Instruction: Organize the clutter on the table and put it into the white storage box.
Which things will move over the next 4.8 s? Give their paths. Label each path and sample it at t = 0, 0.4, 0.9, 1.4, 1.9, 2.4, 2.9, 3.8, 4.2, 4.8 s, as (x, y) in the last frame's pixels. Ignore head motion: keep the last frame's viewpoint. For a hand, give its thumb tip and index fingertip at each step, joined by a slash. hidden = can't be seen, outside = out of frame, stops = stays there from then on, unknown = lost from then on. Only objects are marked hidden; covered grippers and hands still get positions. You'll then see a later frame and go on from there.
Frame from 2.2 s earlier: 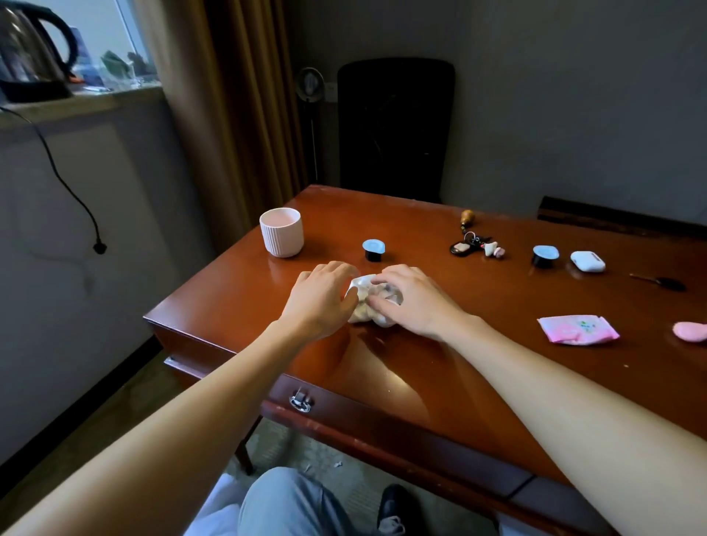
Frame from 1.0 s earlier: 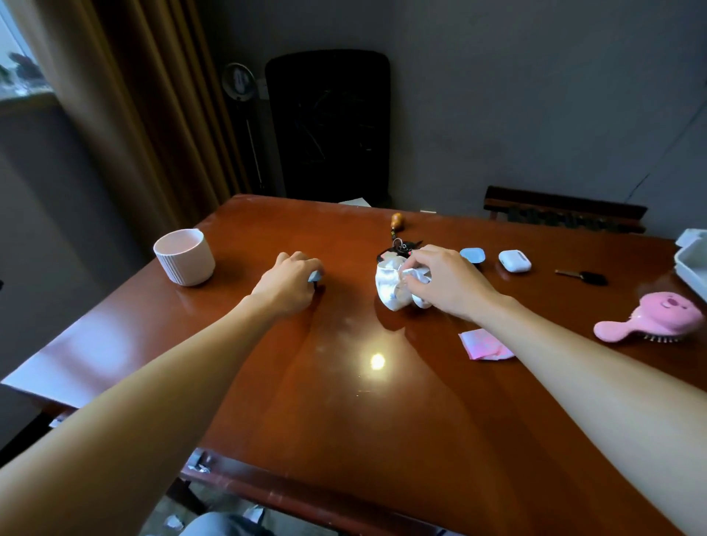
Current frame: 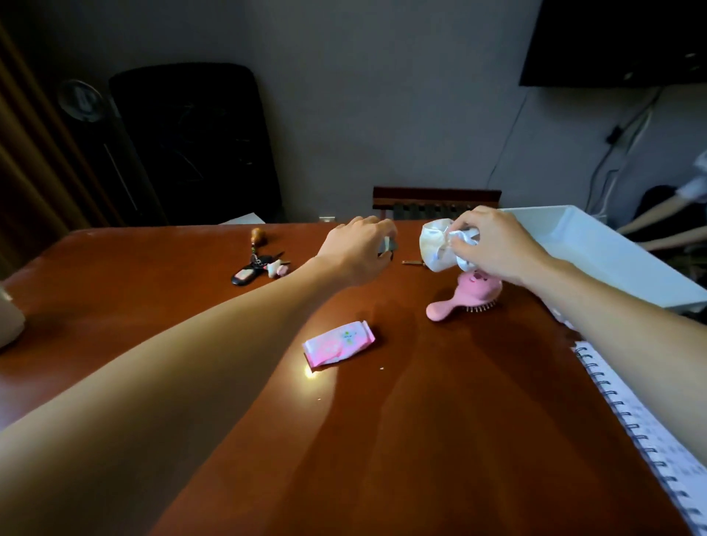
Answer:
white satin scrunchie: (444, 244) (513, 232) (553, 239) (549, 251) (534, 251) (540, 253) stops
black capsule with blue lid: (386, 245) (475, 230) (525, 237) (523, 248) (506, 248) (495, 248) stops
keychain with wooden gourd and charms: (258, 264) (258, 264) (258, 264) (258, 264) (258, 264) (258, 264) (258, 264) (258, 264) (258, 264) (273, 284)
pink tissue packet: (339, 344) (339, 344) (339, 344) (339, 344) (339, 344) (339, 344) (339, 344) (328, 321) (322, 304) (325, 301)
left hand: (392, 249)/(395, 230) (474, 232)/(468, 225) (528, 235)/(518, 233) (516, 249)/(519, 243) (507, 248)/(505, 237) (476, 250)/(475, 226) (362, 310)/(365, 289) (255, 326)/(259, 303) (257, 294)/(261, 262) (263, 302)/(271, 274)
right hand: (454, 236)/(449, 234) (524, 229)/(519, 224) (559, 241)/(554, 236) (556, 257)/(552, 247) (539, 258)/(535, 243) (523, 255)/(516, 234) (422, 308)/(414, 282) (315, 331)/(318, 314) (307, 309)/(315, 298) (314, 310)/(323, 281)

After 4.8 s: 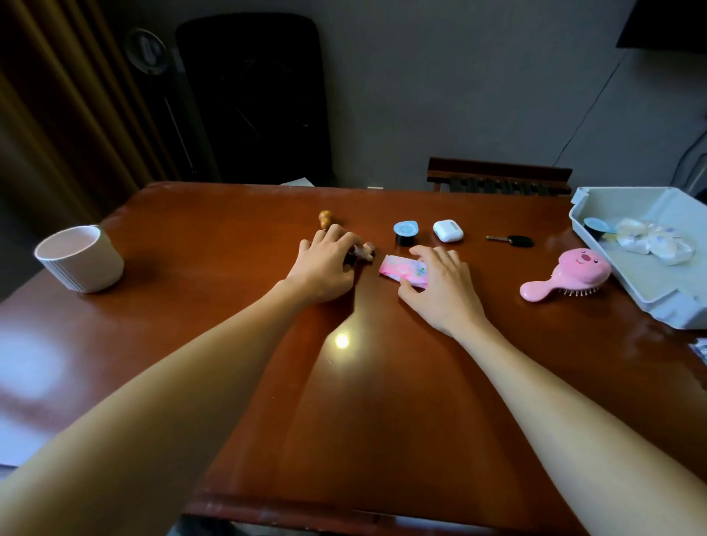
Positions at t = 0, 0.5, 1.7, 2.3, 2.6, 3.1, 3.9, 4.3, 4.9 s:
keychain with wooden gourd and charms: (352, 250) (349, 257) (525, 206) (664, 203) (669, 229) (634, 251) (638, 254) (641, 249) (641, 249)
pink tissue packet: (405, 271) (407, 272) (625, 234) outside outside (680, 259) (682, 247) outside outside
pink hairbrush: (573, 274) (573, 274) (573, 274) (573, 274) (573, 274) (573, 274) (573, 274) (573, 274) (553, 279)
left hand: (349, 266)/(357, 238) (347, 263)/(345, 250) (548, 184)/(542, 174) (706, 189)/(693, 172) (691, 222)/(679, 203) (630, 243)/(635, 235) (626, 243)/(628, 232) (592, 237)/(582, 226) (499, 254)/(497, 235)
right hand: (404, 278)/(412, 250) (405, 277)/(415, 257) (619, 246)/(627, 219) outside outside (667, 265)/(673, 260) (660, 252)/(656, 237) (657, 256)/(631, 242) (574, 283)/(562, 255)

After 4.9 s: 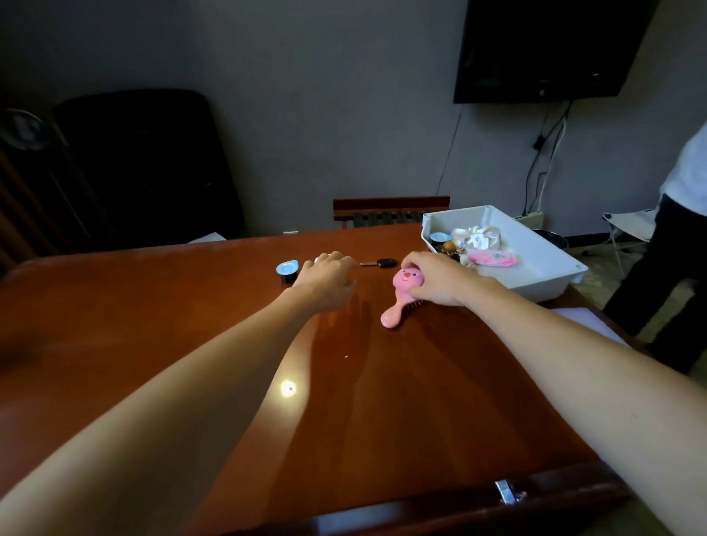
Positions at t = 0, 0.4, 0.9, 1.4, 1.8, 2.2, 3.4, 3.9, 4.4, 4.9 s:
pink hairbrush: (405, 290) (406, 281) (462, 245) (492, 254) (491, 249) (499, 255) (508, 261) stops
small black screwdriver: (381, 263) (381, 263) (381, 263) (397, 266) (419, 247) (459, 241) (488, 263) (481, 271) stops
left hand: (354, 277)/(355, 262) (361, 273)/(362, 258) (388, 267)/(394, 253) (390, 262)/(397, 257) (418, 246)/(420, 240) (457, 243)/(460, 237) (485, 265)/(480, 264) (473, 262)/(472, 257) (401, 267)/(405, 251) (315, 276)/(319, 257)
right hand: (412, 290)/(402, 269) (412, 278)/(399, 258) (469, 245)/(465, 223) (501, 252)/(503, 234) (502, 240)/(509, 230) (501, 249)/(505, 242) (512, 263)/(507, 247) (509, 258)/(502, 238) (449, 263)/(438, 243) (357, 282)/(348, 259)

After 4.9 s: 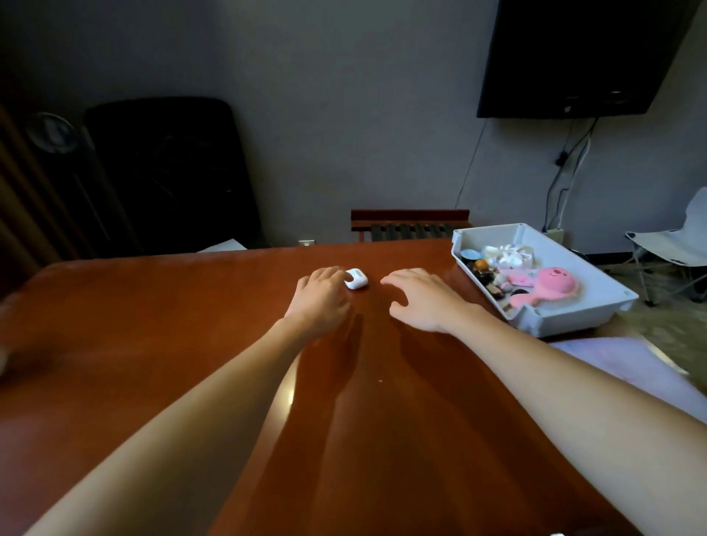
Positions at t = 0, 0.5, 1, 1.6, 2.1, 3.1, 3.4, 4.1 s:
black capsule with blue lid: (318, 281) (319, 278) (317, 298) (339, 316) (424, 276) (519, 297) (527, 305) (525, 306)
white earbuds case: (356, 279) (350, 278) (362, 296) (384, 320) (481, 276) (544, 302) (541, 306) hidden
left hand: (347, 292)/(351, 272) (328, 301)/(327, 275) (316, 304)/(320, 286) (335, 325)/(341, 316) (420, 281)/(425, 271) (517, 300)/(519, 294) (514, 302)/(517, 300) (497, 299)/(505, 295)
right hand: (392, 301)/(382, 276) (349, 305)/(347, 274) (351, 302)/(352, 288) (378, 328)/(375, 309) (478, 285)/(476, 265) (542, 309)/(544, 298) (542, 308)/(542, 303) (539, 297)/(534, 295)

